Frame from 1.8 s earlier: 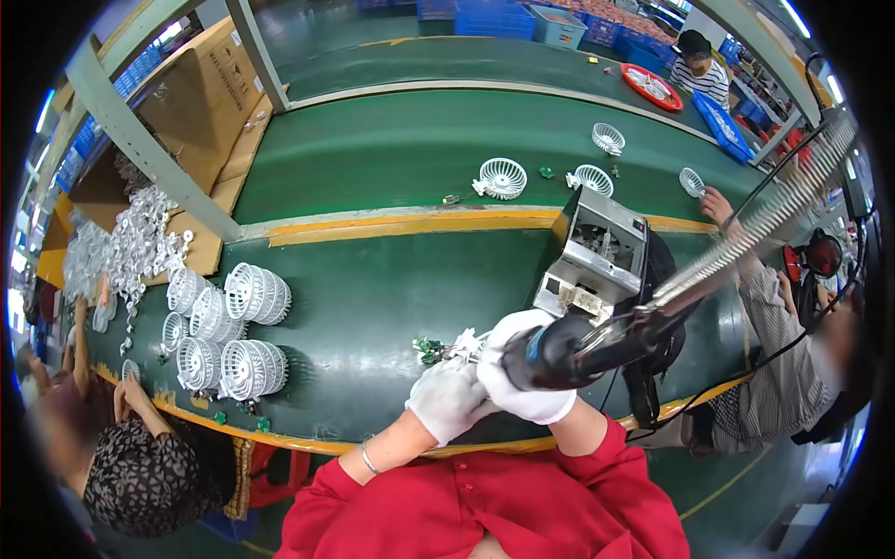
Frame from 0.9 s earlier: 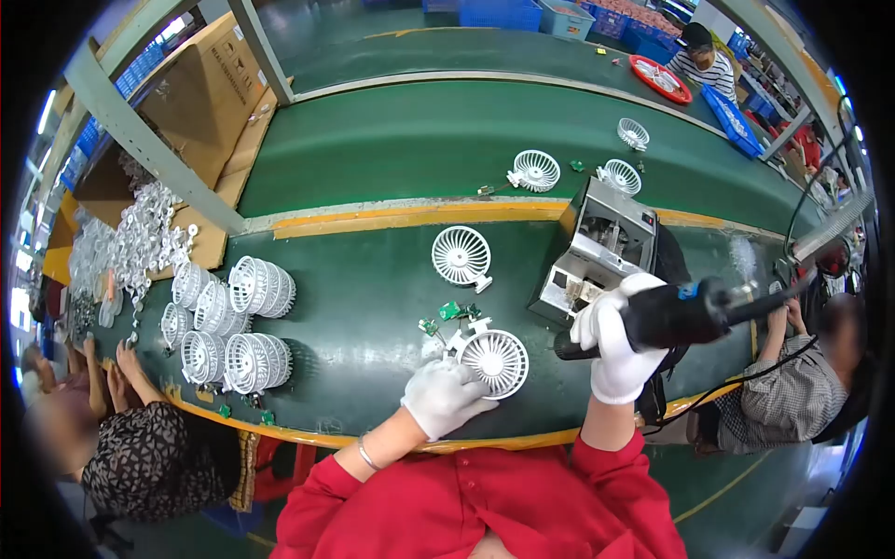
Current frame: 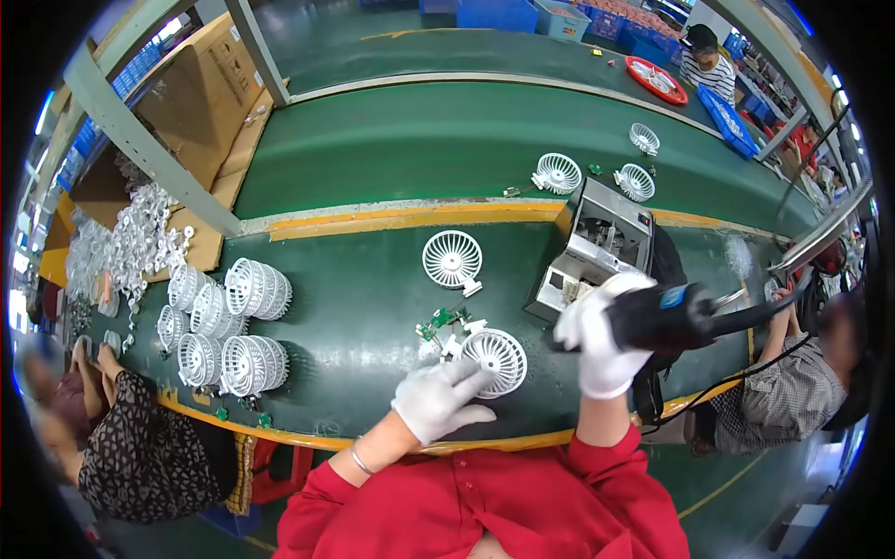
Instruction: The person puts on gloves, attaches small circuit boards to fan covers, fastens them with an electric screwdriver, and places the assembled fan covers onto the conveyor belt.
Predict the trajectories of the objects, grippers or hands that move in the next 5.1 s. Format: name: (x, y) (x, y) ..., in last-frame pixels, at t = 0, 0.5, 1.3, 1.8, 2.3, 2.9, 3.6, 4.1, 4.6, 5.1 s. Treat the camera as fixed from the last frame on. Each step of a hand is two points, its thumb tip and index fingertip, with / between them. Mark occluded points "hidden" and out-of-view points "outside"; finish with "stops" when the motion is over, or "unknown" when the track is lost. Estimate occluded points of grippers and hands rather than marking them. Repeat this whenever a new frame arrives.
black electric screwdriver: (652, 320) (636, 315) (567, 335) (720, 360) (682, 359) (657, 283) (567, 318) (662, 289) (576, 344) (585, 354)
white fan cover with circuit board: (452, 257) (452, 257) (452, 257) (452, 257) (463, 240) (509, 155) stops
white fan cover with circuit board: (492, 362) (494, 364) (465, 284) (442, 223) (425, 162) stops
left hand: (489, 411)/(490, 379) (488, 405)/(479, 394) (489, 408)/(490, 395) (392, 256)/(396, 246) (449, 280)/(451, 267) (492, 409)/(487, 389) (495, 399)/(482, 388) (500, 397)/(488, 388) stops
right hand: (579, 305)/(605, 284) (570, 310)/(596, 282) (510, 359)/(527, 318) (665, 373)/(686, 329) (633, 363)/(660, 330) (597, 281)/(624, 259) (507, 328)/(531, 301) (613, 278)/(644, 262) (519, 344)/(538, 319) (519, 363)/(537, 334)

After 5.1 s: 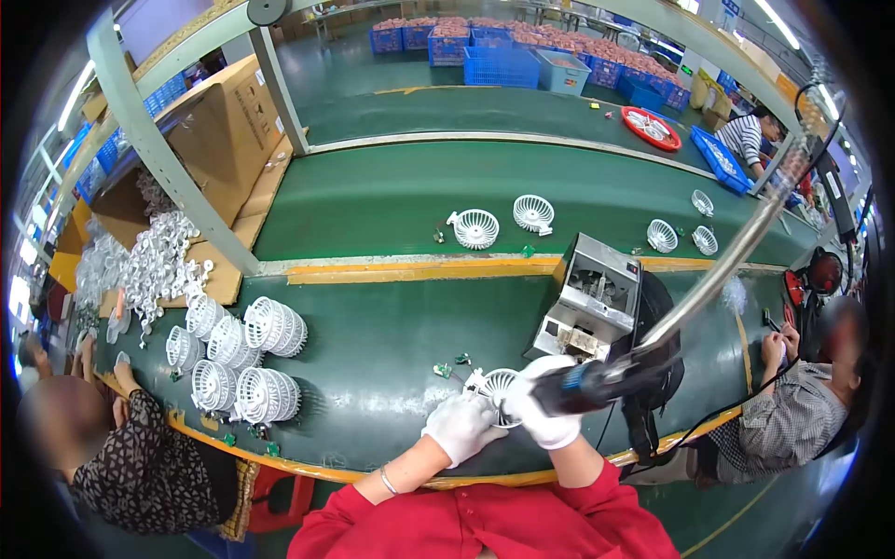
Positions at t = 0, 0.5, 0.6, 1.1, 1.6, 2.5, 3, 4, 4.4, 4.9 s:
black electric screwdriver: (573, 389) (631, 337) (612, 347) (548, 355) (640, 330) (531, 392) (604, 399) (661, 327) (683, 318) (632, 313)
white fan cover with circuit board: (503, 397) (366, 244) stops
white fan cover with circuit board: hidden (505, 395) (506, 396) (506, 398) (506, 394) (498, 400) (397, 224) (535, 221) stops
white fan cover with circuit board: (259, 394) (259, 394) (259, 394) (259, 394) (259, 394) (259, 394) (259, 394) (474, 397) (483, 394) (509, 393)
left hand: (500, 432)/(490, 419) (493, 429)/(489, 414) (497, 434)/(489, 422) (490, 431)/(483, 418) (497, 430)/(490, 421) (500, 420)/(490, 409) (415, 271)/(404, 234) (488, 425)/(486, 379) (506, 448)/(504, 407) (504, 438)/(507, 421)
right hand: (515, 398)/(530, 372) (576, 335)/(603, 315) (557, 348)/(584, 325) (501, 365)/(517, 345) (589, 325)/(618, 308) (485, 396)/(498, 378) (557, 393)/(582, 369) (615, 342)/(633, 321) (638, 312)/(657, 295) (590, 319)/(607, 303)

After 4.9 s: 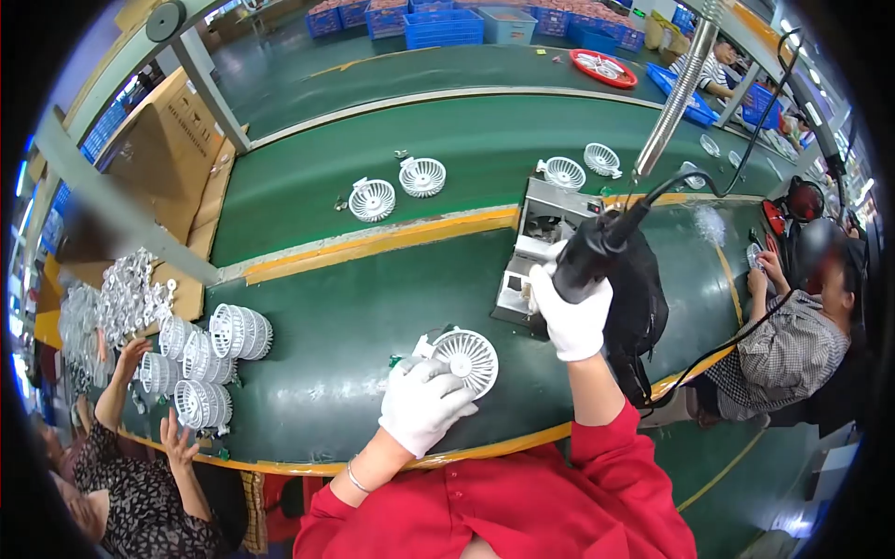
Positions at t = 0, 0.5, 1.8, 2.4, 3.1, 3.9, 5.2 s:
black electric screwdriver: (585, 260) (573, 304) (603, 312) (509, 353) (580, 284) (540, 309) (556, 354)
white fan cover with circuit board: (463, 363) (465, 368) (466, 365) (465, 365) (335, 232) stops
left hand: (467, 411)/(465, 394) (467, 412)/(457, 401) (469, 408)/(453, 400) (472, 408)/(454, 396) stops
right hand: (536, 273)/(554, 252) (492, 320)/(519, 281) (513, 322)/(539, 289) (442, 376)/(451, 349) (518, 292)/(537, 265) (475, 329)/(493, 295) (471, 362)/(482, 337)

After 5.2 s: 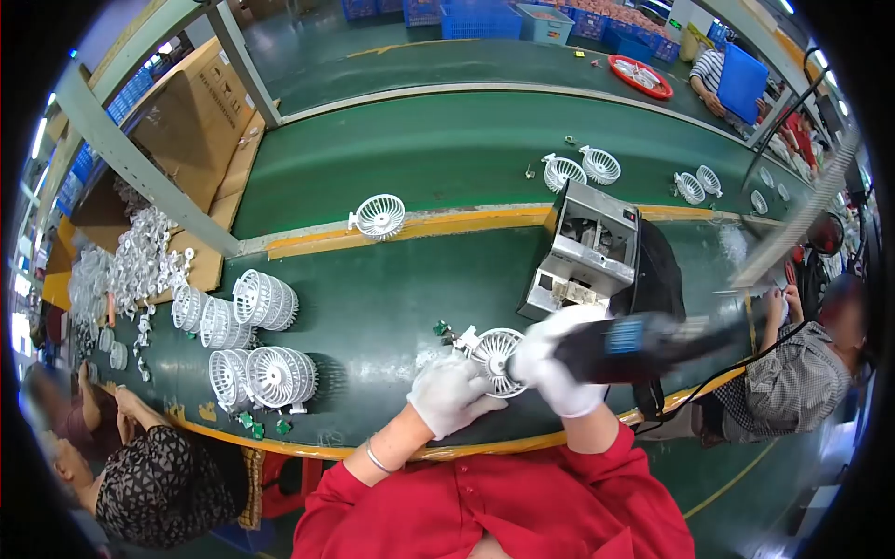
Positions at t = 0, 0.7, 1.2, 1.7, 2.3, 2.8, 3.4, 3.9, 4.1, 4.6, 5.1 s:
black electric screwdriver: (610, 351) (590, 306) (565, 314) (641, 289) (542, 341) (665, 348) (674, 340) (626, 274) (589, 316) (540, 314) (640, 281)
white fan cover with circuit board: (501, 362) (459, 217) stops
white fan cover with circuit board: hidden (501, 363) (496, 361) (503, 361) (499, 365) (329, 254) (336, 169) stops
left hand: (499, 401)/(483, 388) (493, 400)/(481, 391) (493, 399)/(479, 390) (499, 397)/(487, 388) (502, 394)/(492, 383) (373, 268)/(364, 265) (477, 253)/(473, 239) (498, 398)/(485, 391) (500, 396)/(487, 389) (500, 396)/(485, 388) (504, 389)/(494, 381)
right hand: (524, 354)/(542, 329) (524, 316)/(550, 288) (515, 329)/(533, 299) (576, 291)/(604, 269) (478, 355)/(494, 330) (636, 358)/(648, 316) (624, 331)/(647, 306) (571, 280)/(591, 261) (529, 322)/(553, 297) (494, 332)/(508, 306) (579, 279)/(612, 257)

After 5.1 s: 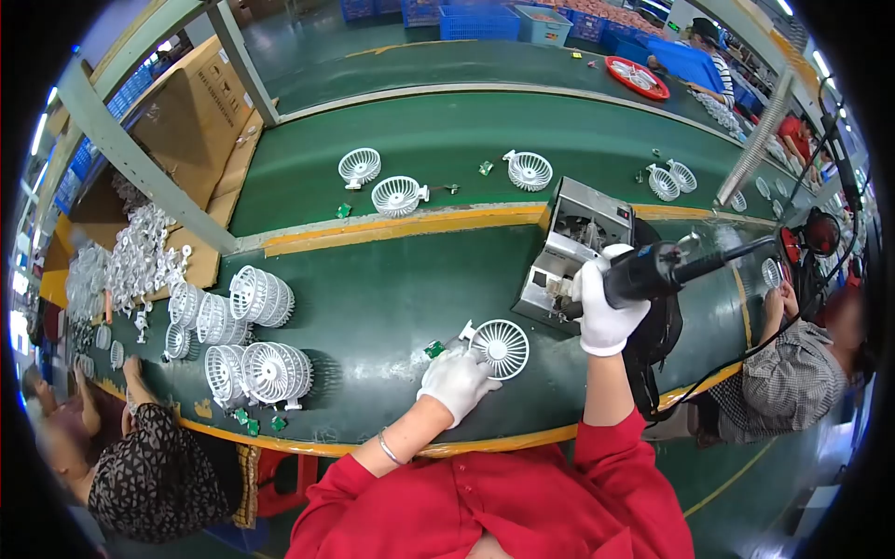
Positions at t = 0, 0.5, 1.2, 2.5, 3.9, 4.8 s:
black electric screwdriver: (632, 277) (530, 336) (603, 343) (644, 255) (618, 281) (553, 315)
white fan cover with circuit board: (498, 349) (490, 351) (337, 253) (433, 166) stops
white fan cover with circuit board: (270, 372) (270, 372) (270, 372) (494, 341) stops
left hand: (497, 386)/(488, 377) (498, 381)/(489, 372) (403, 279)/(391, 268) (503, 387)/(510, 326) (493, 389)/(482, 373) (499, 383)/(487, 370)
right hand: (571, 275)/(604, 253) (476, 343)/(495, 318) (553, 342)/(577, 307) (656, 280)/(617, 232) (623, 317)/(565, 258) (559, 362)/(504, 296)

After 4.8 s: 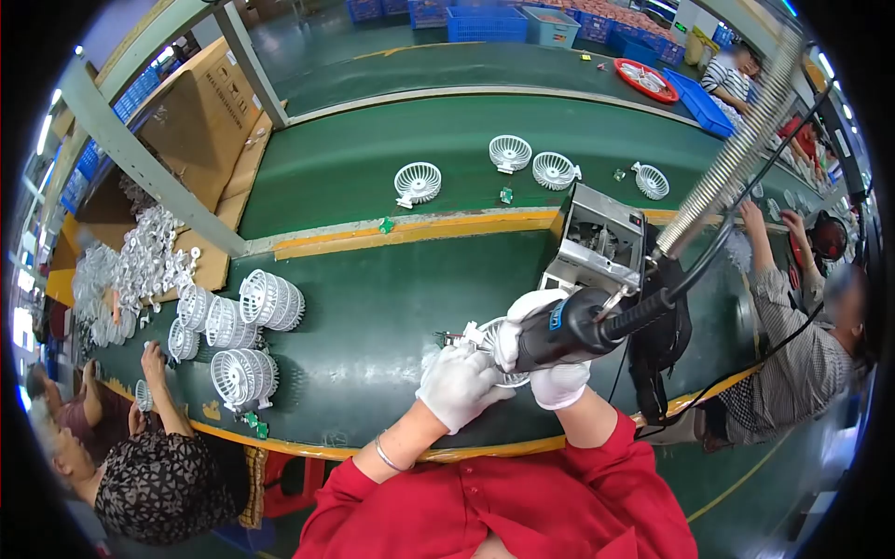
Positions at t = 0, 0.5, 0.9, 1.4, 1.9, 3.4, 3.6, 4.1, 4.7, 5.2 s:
black electric screwdriver: (562, 330) (668, 334) (629, 287) (565, 297) (583, 300) (656, 306) (628, 300) (550, 308) (691, 306) (612, 300)
white fan cover with circuit board: (503, 351) (489, 343) (348, 238) stops
white fan cover with circuit board: hidden hidden (502, 353) (497, 354) (492, 356) (441, 262) (397, 219) stops
left hand: (507, 392)/(495, 379) (487, 382)/(477, 368) (497, 393)/(492, 376) (496, 394)/(479, 384) (494, 397)/(483, 381) (453, 329)/(449, 301) (487, 388)/(485, 368) (487, 393)/(477, 385) stops
right hand: (567, 378)/(513, 309) (698, 401)/(622, 291) (652, 324)/(600, 266) (581, 337)/(524, 280) (593, 347)/(539, 282) (672, 366)/(619, 269) (624, 343)/(604, 265) (564, 321)/(512, 292) (625, 257)/(659, 239) (548, 304)/(574, 280)

